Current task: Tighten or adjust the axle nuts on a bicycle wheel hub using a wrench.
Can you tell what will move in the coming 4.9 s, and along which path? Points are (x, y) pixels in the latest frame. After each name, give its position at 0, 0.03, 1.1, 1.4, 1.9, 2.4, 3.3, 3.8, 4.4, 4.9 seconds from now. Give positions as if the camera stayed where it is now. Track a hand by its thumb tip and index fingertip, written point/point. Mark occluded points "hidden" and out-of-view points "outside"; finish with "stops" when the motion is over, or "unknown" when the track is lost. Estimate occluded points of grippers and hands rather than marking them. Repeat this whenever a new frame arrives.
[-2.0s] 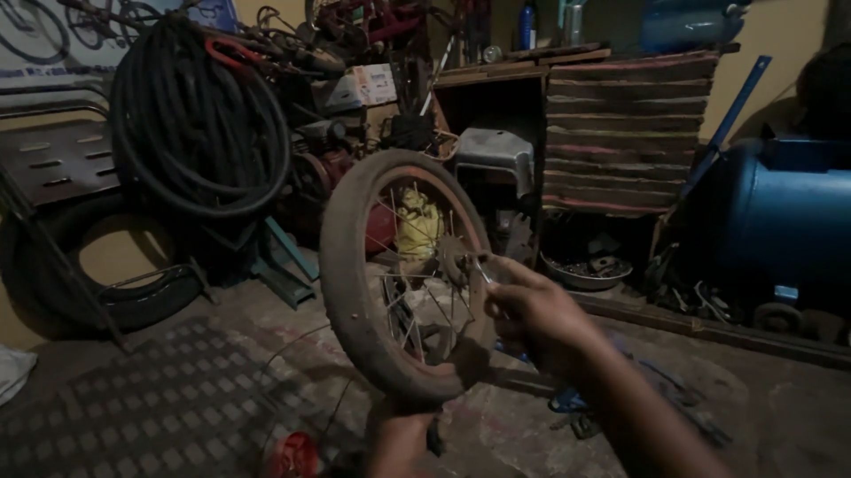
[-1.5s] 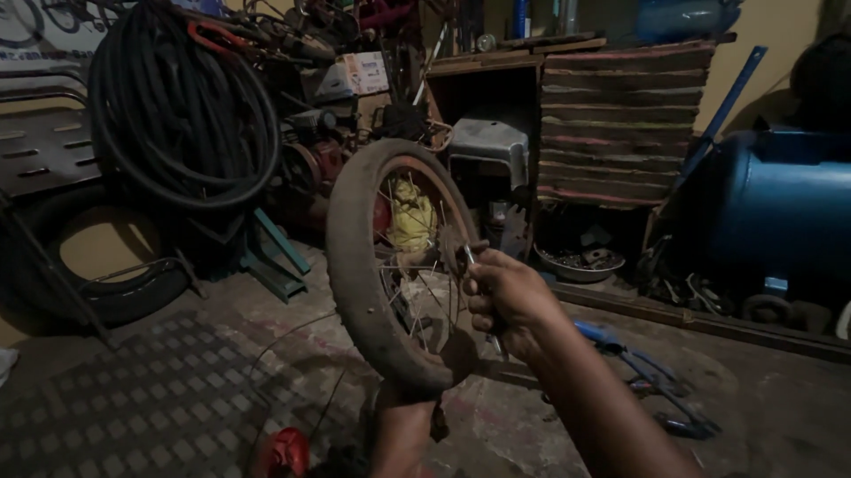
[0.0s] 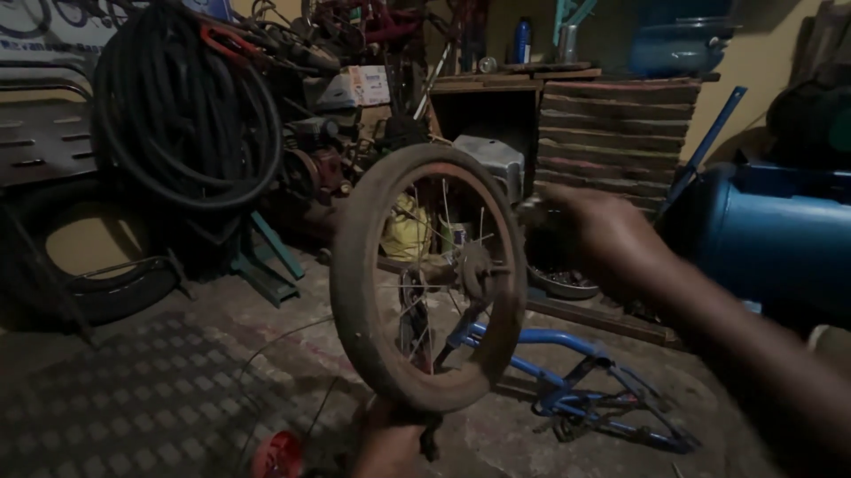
small rusty bicycle wheel: (428, 276) (428, 276) (409, 260) (412, 256) (415, 251) (413, 252) (450, 264) (422, 255) (417, 258) (431, 263)
silver open-end wrench: (535, 212) (558, 209) (477, 306) (476, 301) (512, 297) (476, 300) (516, 147) (521, 310) (493, 307) (490, 309)
dark-handled pliers: (415, 319) (414, 318) (413, 311) (417, 303) (422, 300) (420, 304) (440, 311) (423, 303) (420, 307) (432, 311)
left hand: (440, 444)/(437, 428) (437, 429)/(434, 414) (437, 385)/(433, 375) (444, 377)/(447, 368) (463, 366)/(463, 352) (465, 382)/(473, 379) (477, 374)/(469, 376) (443, 358)/(450, 347) (458, 374)/(456, 360) (471, 369)/(480, 364)
right hand: (545, 227)/(535, 199) (550, 237)/(541, 214) (482, 257)/(481, 240) (484, 249)/(479, 232) (495, 246)/(484, 235) (485, 241)/(473, 230) (507, 204)/(474, 187) (516, 253)/(498, 247) (481, 259)/(467, 246) (491, 261)/(483, 252)

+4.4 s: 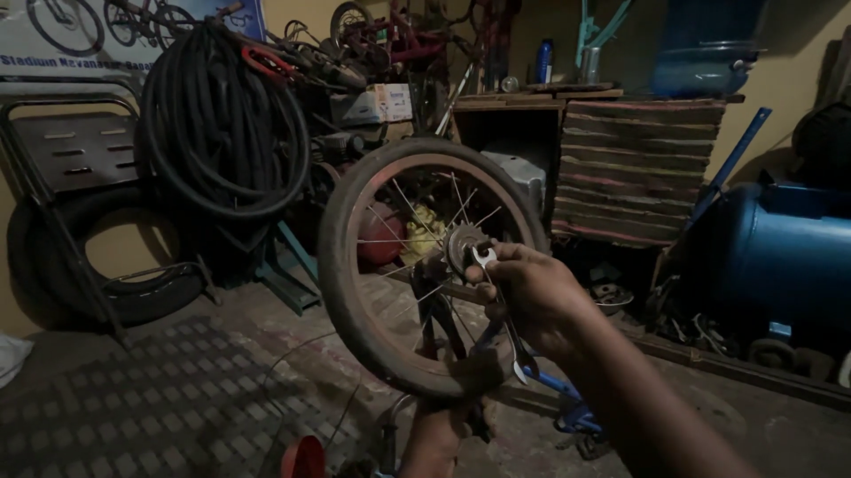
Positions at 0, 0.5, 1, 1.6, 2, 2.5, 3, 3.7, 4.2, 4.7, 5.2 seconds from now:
small rusty bicycle wheel: (432, 268) (445, 273) (457, 289) (446, 280) (446, 280) (452, 282) (453, 279) (460, 285) (484, 291) (487, 281) (463, 283)
silver open-end wrench: (505, 315) (502, 317) (527, 263) (536, 310) (502, 326) (508, 330) (520, 329) (524, 334) (526, 219) (593, 338) (525, 340)
dark-handled pliers: (435, 316) (446, 320) (453, 339) (446, 328) (445, 330) (450, 332) (452, 329) (458, 334) (468, 341) (474, 331) (456, 331)
left hand: (471, 384)/(469, 370) (484, 378)/(493, 373) (489, 399)/(493, 406) (483, 395)/(457, 365) (496, 382)/(493, 387) (497, 388)/(497, 402) (492, 395)/(491, 393) (495, 401)/(447, 375) (480, 398)/(478, 402) (508, 400)/(472, 365) (502, 383)/(495, 390)
right hand: (494, 267)/(480, 255) (504, 270)/(496, 261) (547, 256)/(514, 247) (531, 280)/(526, 273) (494, 277)/(488, 270) (510, 284)/(496, 269) (521, 290)/(510, 273) (527, 290)/(516, 276) (567, 234)/(541, 214) (587, 295)/(567, 297) (533, 289)/(521, 282)

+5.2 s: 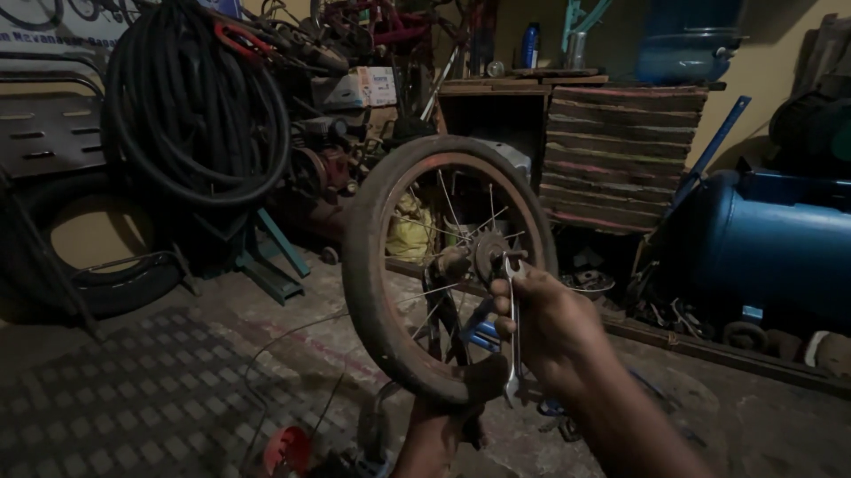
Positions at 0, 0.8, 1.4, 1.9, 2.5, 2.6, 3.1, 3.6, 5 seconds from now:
small rusty bicycle wheel: (449, 270) (443, 273) (460, 284) (433, 277) (425, 282) (423, 283) (451, 284) (464, 281) (432, 285)
silver open-end wrench: (513, 328) (517, 319) (503, 198) (529, 335) (465, 319) (457, 318) (549, 237) (543, 257) (539, 284)
dark-handled pliers: (443, 319) (440, 321) (450, 335) (433, 325) (425, 327) (423, 329) (446, 335) (453, 329) (427, 329)
left hand: (489, 371)/(481, 377) (476, 377)/(468, 371) (483, 392)/(474, 393) (478, 393)/(471, 377) (469, 384)/(456, 368) (460, 377)/(449, 363) (483, 389)/(470, 371) (494, 377)/(467, 369) (473, 408)/(472, 418)
right hand: (522, 276)/(509, 269) (518, 276)/(507, 262) (520, 273)/(479, 298) (521, 283)/(506, 272) (486, 273)/(487, 262) (477, 270)/(476, 259) (526, 258)/(500, 258) (511, 256)/(532, 282) (503, 281)/(515, 285)

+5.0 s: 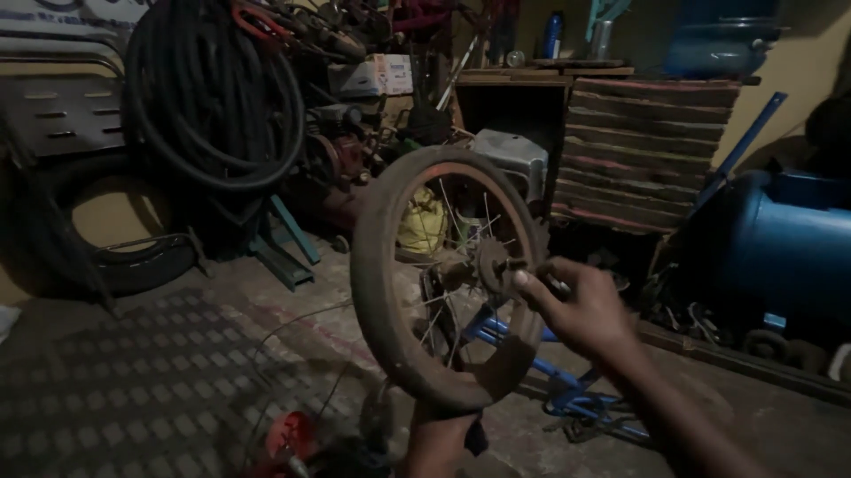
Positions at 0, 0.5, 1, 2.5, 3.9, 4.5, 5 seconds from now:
small rusty bicycle wheel: (447, 278) (442, 281) (435, 280) (486, 420) (500, 437) stops
silver open-end wrench: (558, 283) (536, 284) (533, 279) (539, 432) (542, 467) hidden hidden
dark-handled pliers: (440, 321) (429, 330) (420, 337) outside outside (431, 469) (426, 472)
right hand: (520, 278)/(532, 282) (501, 274)/(511, 308) (500, 281)/(510, 282) (523, 420)/(524, 446) (539, 446)/outside (540, 452)/outside (534, 452)/(538, 467)

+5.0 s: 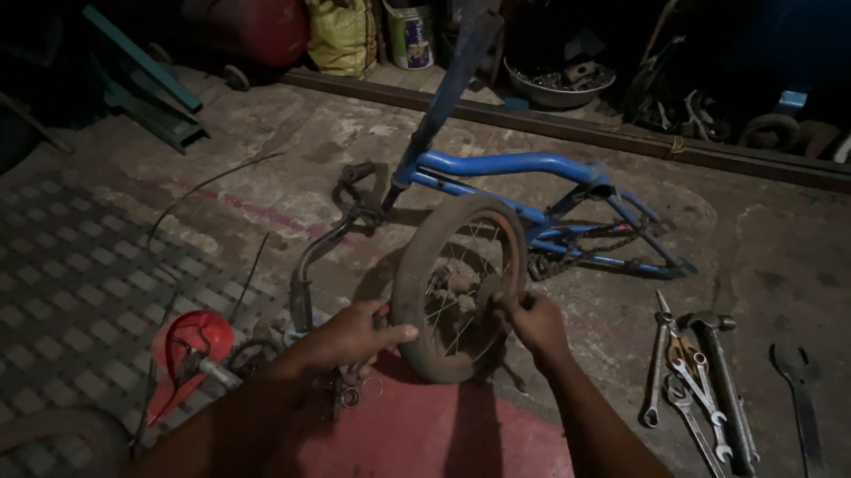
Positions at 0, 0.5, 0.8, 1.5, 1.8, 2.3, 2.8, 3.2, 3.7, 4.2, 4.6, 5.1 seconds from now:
silver open-end wrench: hidden hidden hidden hidden hidden hidden hidden hidden (512, 385) (510, 355) (491, 343) (476, 325)
dark-handled pliers: (375, 337) (372, 341) (374, 341) (370, 345) (372, 347) (375, 346) (375, 351) (371, 349) (364, 346) (362, 348) (363, 354) (364, 360)
right hand: (502, 294)/(507, 307) (498, 301)/(512, 295) (499, 296)/(504, 294) (499, 285)/(507, 305) (498, 291)/(508, 299) (498, 288)/(507, 304) (504, 283)/(508, 318) (498, 292)/(510, 299) (511, 378)/(517, 376) (509, 338)/(500, 339) (496, 310)/(489, 312) (498, 301)/(487, 295)

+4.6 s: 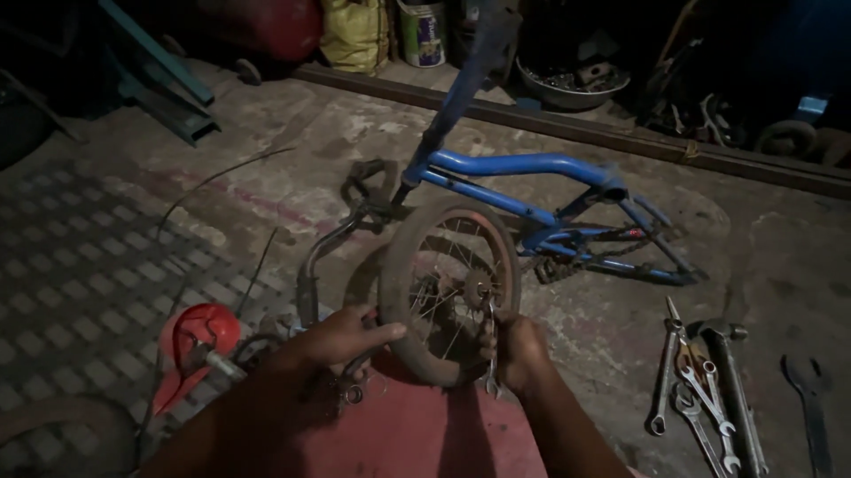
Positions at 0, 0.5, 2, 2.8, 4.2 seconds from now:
small rusty bicycle wheel: (449, 291) (456, 296) (462, 292) (470, 283) (476, 289)
silver open-end wrench: (492, 345) (478, 327) (503, 335) (542, 343) (537, 338)
dark-handled pliers: (363, 353) (364, 359) (378, 361) (397, 348) (396, 353)
left hand: (399, 329)/(391, 332) (408, 332)/(396, 337) (425, 329)/(410, 334) (443, 317)/(430, 316) (441, 328)/(407, 306)
right hand: (498, 312)/(491, 314) (500, 303)/(490, 297) (512, 300)/(502, 295) (531, 312)/(529, 298) (527, 310)/(527, 296)

